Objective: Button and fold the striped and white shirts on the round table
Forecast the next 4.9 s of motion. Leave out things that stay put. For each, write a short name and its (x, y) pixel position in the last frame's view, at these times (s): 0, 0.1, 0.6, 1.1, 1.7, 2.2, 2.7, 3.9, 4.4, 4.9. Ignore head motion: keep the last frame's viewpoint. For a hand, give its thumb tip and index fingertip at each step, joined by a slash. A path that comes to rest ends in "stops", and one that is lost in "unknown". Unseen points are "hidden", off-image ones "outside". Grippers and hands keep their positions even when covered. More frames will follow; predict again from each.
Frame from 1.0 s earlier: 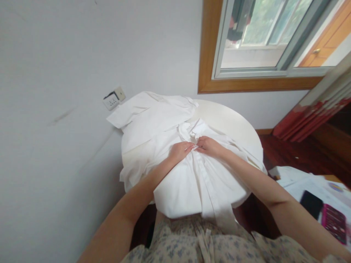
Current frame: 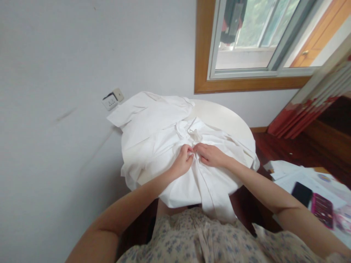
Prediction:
white button-up shirt: (195, 167) (195, 167) (195, 168) (195, 165) (194, 165) (194, 165) (199, 169) (193, 164) (194, 161) (195, 158)
left hand: (192, 155)/(193, 151) (193, 158)/(193, 154) (198, 161)/(200, 160) (196, 154)/(199, 151) (192, 154)/(193, 155) (196, 154)/(195, 154) (202, 160)/(204, 156) (190, 157)/(192, 154) (197, 164)/(195, 165) (200, 167)/(197, 167)
right hand: (204, 158)/(193, 153) (203, 160)/(196, 156) (201, 155)/(203, 159) (201, 149)/(203, 152) (193, 152)/(200, 158) (196, 149)/(201, 158) (202, 136)/(208, 145) (196, 156)/(196, 159) (195, 161)/(203, 168) (199, 158)/(205, 169)

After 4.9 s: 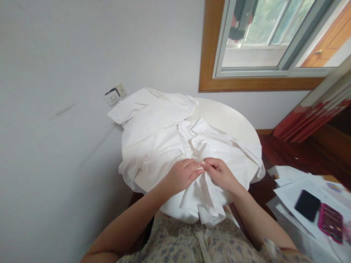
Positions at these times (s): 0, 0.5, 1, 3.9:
white button-up shirt: (197, 162) (198, 162) (194, 174) (19, 9)
left hand: (203, 172)/(199, 171) (201, 171)/(201, 171) (174, 156)/(174, 160) outside
right hand: (202, 163)/(208, 175) (203, 162)/(204, 174) (222, 147)/(220, 148) (213, 131)/(211, 133)

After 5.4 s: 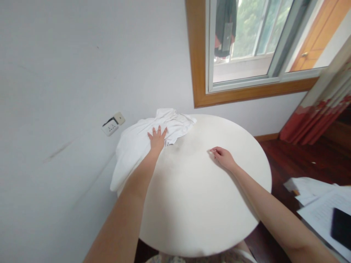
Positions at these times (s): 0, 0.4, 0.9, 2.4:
left hand: (165, 138)/(166, 128) (169, 140)/(168, 129) (190, 174)/(184, 162) (189, 174)/(184, 162)
right hand: (213, 151)/(211, 152) (214, 151)/(211, 151) (201, 173)/(203, 159) unknown

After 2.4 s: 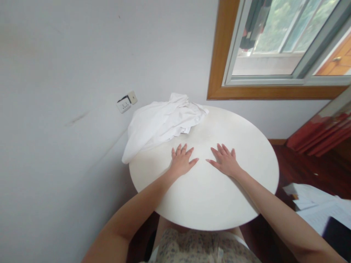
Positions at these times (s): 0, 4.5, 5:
white button-up shirt: (161, 123) outside outside

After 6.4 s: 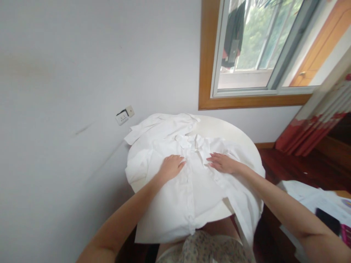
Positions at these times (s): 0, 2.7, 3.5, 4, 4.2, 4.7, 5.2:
white button-up shirt: (195, 184) (233, 202) (198, 181) (198, 191) stops
left hand: (183, 161)/(184, 157) (148, 29)/(131, 51) (169, 120)/(171, 118) (182, 157)/(187, 153) (190, 176)/(186, 173) (189, 170)/(187, 173) (202, 171)/(199, 172)
right hand: (211, 161)/(208, 157) outside/(336, 42) (215, 116)/(217, 115) (206, 150)/(208, 149) (207, 149)/(207, 149) unknown

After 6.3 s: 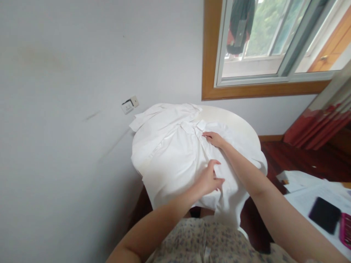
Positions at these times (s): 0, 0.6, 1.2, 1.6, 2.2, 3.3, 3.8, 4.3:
left hand: (224, 180)/(220, 165) (206, 187)/(207, 186) (186, 130)/(186, 128) (187, 126)/(190, 121) (195, 134)/(195, 129) stops
right hand: (207, 137)/(202, 136) (201, 141)/(200, 135) (195, 144)/(195, 136) (192, 142)/(193, 135) (212, 130)/(212, 132) (242, 130)/(245, 128) (209, 137)/(212, 131) (214, 134)/(218, 129)

